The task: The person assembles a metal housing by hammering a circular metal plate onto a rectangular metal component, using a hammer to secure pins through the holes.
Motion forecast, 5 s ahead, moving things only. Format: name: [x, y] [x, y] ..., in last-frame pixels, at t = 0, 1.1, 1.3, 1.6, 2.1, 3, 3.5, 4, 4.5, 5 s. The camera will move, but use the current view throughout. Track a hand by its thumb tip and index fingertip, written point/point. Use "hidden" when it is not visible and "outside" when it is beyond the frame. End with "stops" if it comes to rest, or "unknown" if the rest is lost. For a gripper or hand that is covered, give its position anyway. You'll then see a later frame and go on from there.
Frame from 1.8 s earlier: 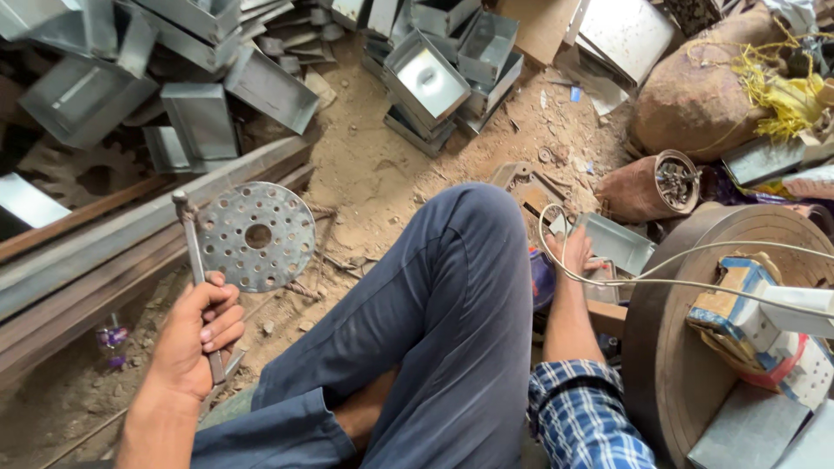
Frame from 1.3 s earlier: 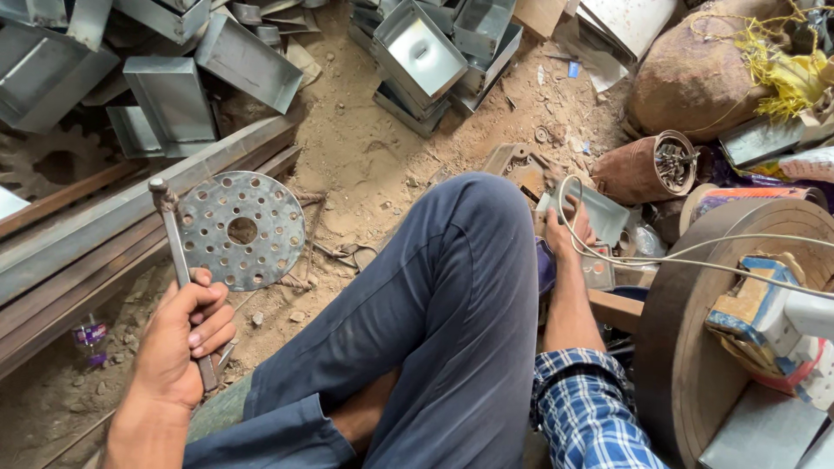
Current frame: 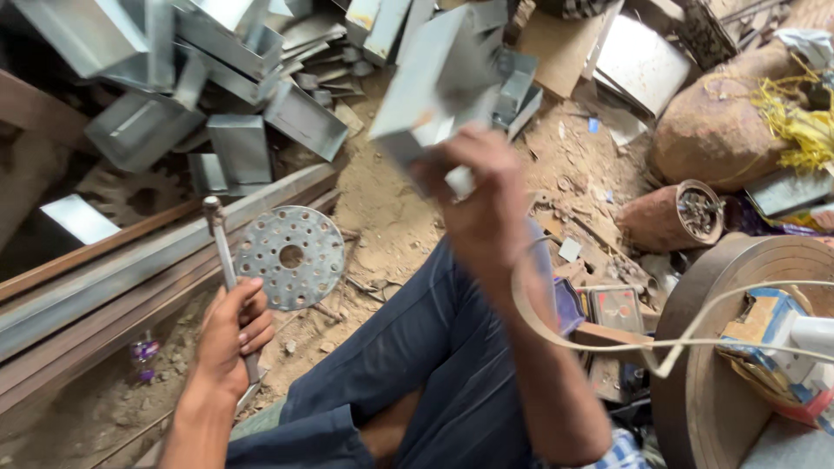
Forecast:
metal ball-peen hammer: [229, 276] [292, 245] [329, 233] [310, 242] [318, 246] [323, 239] [323, 238] [325, 237] [322, 238] [293, 236]
rectangular sheet-metal box: [437, 91] [226, 258] [253, 266] [271, 248] [194, 243] [118, 241] [131, 237] [195, 231] [186, 231] [217, 254]
left hand: [257, 283]/[247, 293] [228, 291]/[230, 294] [221, 269]/[195, 271] [252, 273]/[216, 248] [183, 268]/[119, 250] [120, 290]/[47, 273] [139, 272]/[79, 265] [198, 278]/[146, 254] [188, 282]/[154, 254] [197, 271]/[176, 229]
right hand: [411, 174]/[437, 145] [269, 235]/[269, 242] [317, 203]/[311, 212] [294, 218]/[285, 223] [305, 220]/[288, 224] [316, 217]/[298, 220] [315, 216]/[298, 217] [315, 212]/[300, 214] [310, 212]/[296, 214] [279, 222]/[266, 224]

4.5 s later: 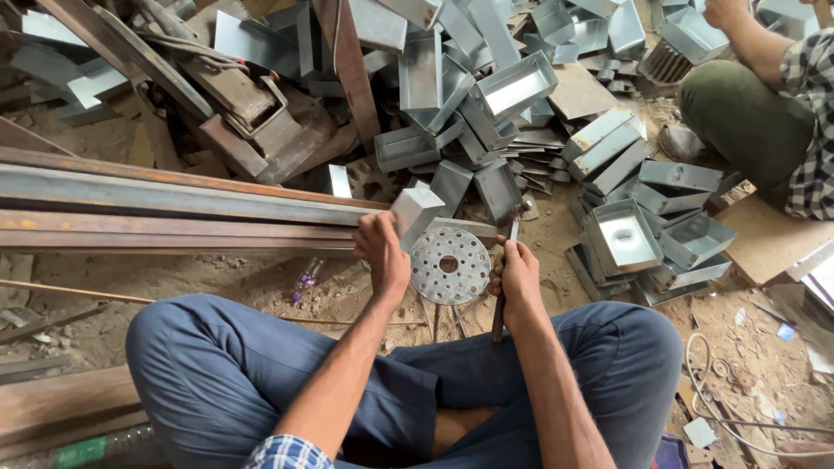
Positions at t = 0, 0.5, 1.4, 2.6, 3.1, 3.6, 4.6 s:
metal ball-peen hammer: [507, 264] [495, 250] [465, 228] [511, 248] [496, 213] [489, 223] [476, 240]
rectangular sheet-metal box: [414, 216] [422, 240] [420, 239] [433, 235] [428, 240] [430, 235] [401, 233]
left hand: [391, 250]/[392, 219] [402, 245]/[412, 211] [413, 249]/[412, 224] [440, 245]/[415, 230] [423, 224]/[414, 206] [426, 219]/[418, 207] [393, 219]/[372, 228]
right hand: [511, 242]/[497, 239] [495, 234]/[480, 233] [453, 220]/[462, 231] [506, 237]/[502, 246] [487, 214]/[484, 228] [485, 216]/[485, 228] [469, 225]/[466, 236]

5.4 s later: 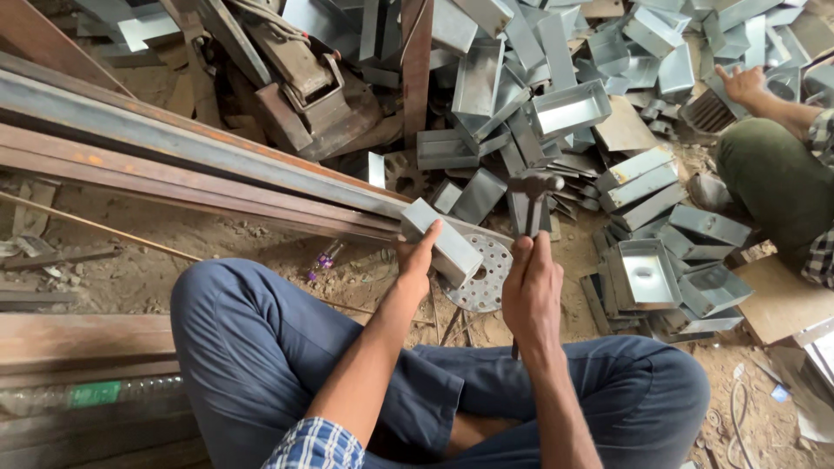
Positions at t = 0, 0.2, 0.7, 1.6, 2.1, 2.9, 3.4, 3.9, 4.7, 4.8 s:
metal ball-peen hammer: [528, 241] [515, 249] [540, 259] [528, 250] [539, 231] [557, 223] [558, 216] [564, 207] [511, 254] [504, 247]
rectangular sheet-metal box: [440, 242] [440, 240] [460, 266] [475, 268] [476, 258] [475, 258] [474, 256] [475, 259] [443, 261] [444, 264]
left hand: [437, 224]/[407, 224] [437, 225]/[399, 227] [438, 221]/[460, 250] [473, 319]/[475, 236] [472, 312]/[470, 225] [470, 308]/[467, 226] [470, 307]/[468, 227] [467, 309]/[469, 230] [450, 249]/[439, 229] [450, 253]/[436, 236]
right hand: [522, 239]/[516, 257] [513, 246]/[504, 259] [499, 267]/[522, 263] [512, 249]/[509, 252] [532, 240]/[541, 194] [553, 237]/[561, 188] [555, 226]/[560, 180] [554, 224]/[573, 174] [504, 250]/[515, 212] [500, 247]/[509, 210]

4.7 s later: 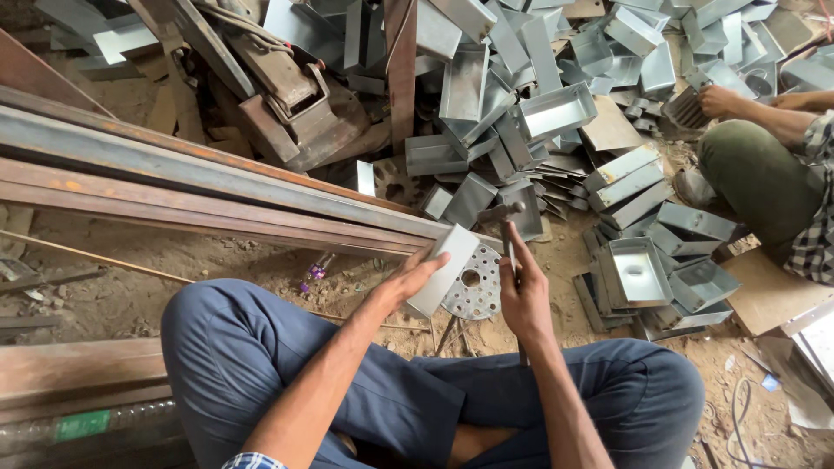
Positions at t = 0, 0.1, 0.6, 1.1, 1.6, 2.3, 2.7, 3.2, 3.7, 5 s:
metal ball-peen hammer: [511, 263] [504, 257] [477, 254] [486, 253] [479, 253] [486, 248] [489, 245] [493, 264] [508, 252] [480, 256]
rectangular sheet-metal box: [442, 270] [443, 272] [438, 273] [438, 273] [435, 274] [435, 273] [439, 274] [442, 275] [437, 275] [416, 257]
left hand: [449, 259]/[437, 237] [449, 263]/[434, 244] [439, 251]/[435, 261] [441, 254]/[437, 257] [439, 251]/[437, 258] [444, 257]/[428, 266] [443, 251]/[442, 246] [446, 256]/[440, 250] [442, 256]/[433, 252] [433, 285]/[414, 224]
right hand: [504, 259]/[514, 222] [500, 257]/[508, 220] [486, 258]/[475, 221] [481, 265]/[483, 221] [482, 269]/[477, 223] [481, 257]/[490, 233] [487, 251]/[490, 233] [497, 272]/[500, 275] [503, 257]/[505, 261] [483, 262]/[490, 270]

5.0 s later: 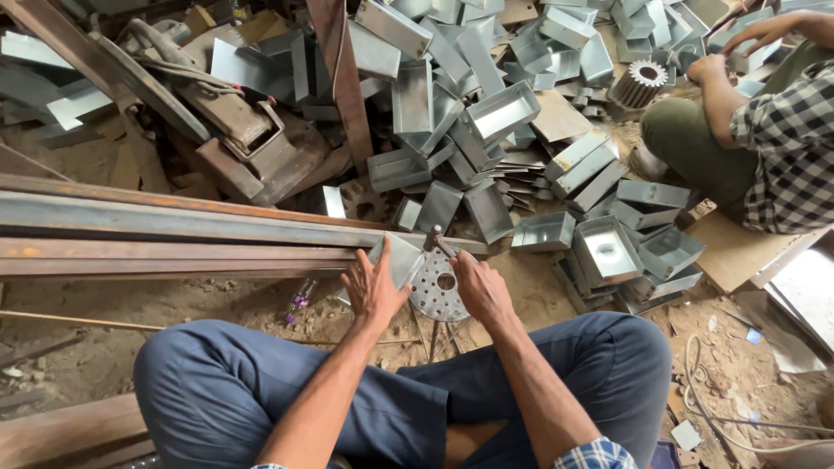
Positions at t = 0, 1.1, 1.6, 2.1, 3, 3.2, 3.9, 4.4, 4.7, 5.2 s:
metal ball-peen hammer: [451, 255] [447, 276] [447, 276] [446, 278] [444, 279] [444, 279] [445, 278] [442, 270] [495, 264] [474, 287]
rectangular sheet-metal box: [391, 267] [391, 266] [393, 265] [392, 267] [390, 269] [389, 269] [390, 267] [390, 263] [393, 261] [411, 271]
left hand: [412, 291]/[383, 235] [412, 267]/[360, 250] [413, 267]/[366, 250] [412, 269]/[362, 251] [411, 271]/[362, 249] [411, 271]/[360, 249] [411, 271]/[360, 248] [410, 264]/[360, 247] [410, 262]/[369, 245] [422, 266]/[405, 262]
right hand: [453, 261]/[462, 267] [448, 279]/[456, 288] [449, 285]/[458, 289] [447, 286]/[456, 291] [447, 288]/[457, 293] [448, 288]/[457, 293] [447, 286]/[458, 293] [447, 274]/[453, 283] [500, 239]/[486, 244] [472, 263]/[467, 277]

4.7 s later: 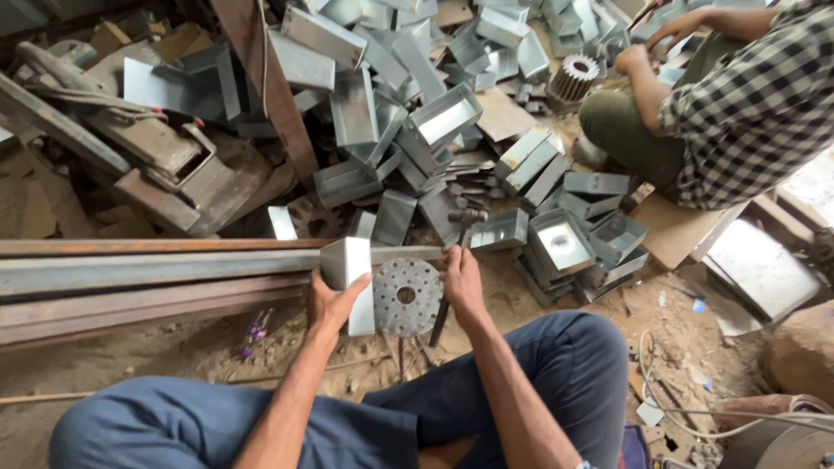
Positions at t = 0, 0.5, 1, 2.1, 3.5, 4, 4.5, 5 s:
metal ball-peen hammer: [453, 271] [436, 295] [438, 293] [454, 277] [450, 282] [461, 275] [461, 278] [452, 284]
rectangular sheet-metal box: [349, 280] [369, 288] [368, 289] [366, 281] [371, 286] [361, 279] stops
left hand: [367, 279]/[323, 265] [379, 282]/[363, 278] [375, 278]/[356, 276] [369, 268]/[374, 266] [374, 270]/[375, 276] [361, 259]/[367, 272] stops
right hand: [455, 247]/[443, 252] [431, 271]/[429, 285] [435, 270]/[428, 284] [464, 254]/[450, 266] [450, 261]/[443, 277] [466, 253]/[451, 265] [468, 255]/[456, 265] [451, 261]/[447, 277]

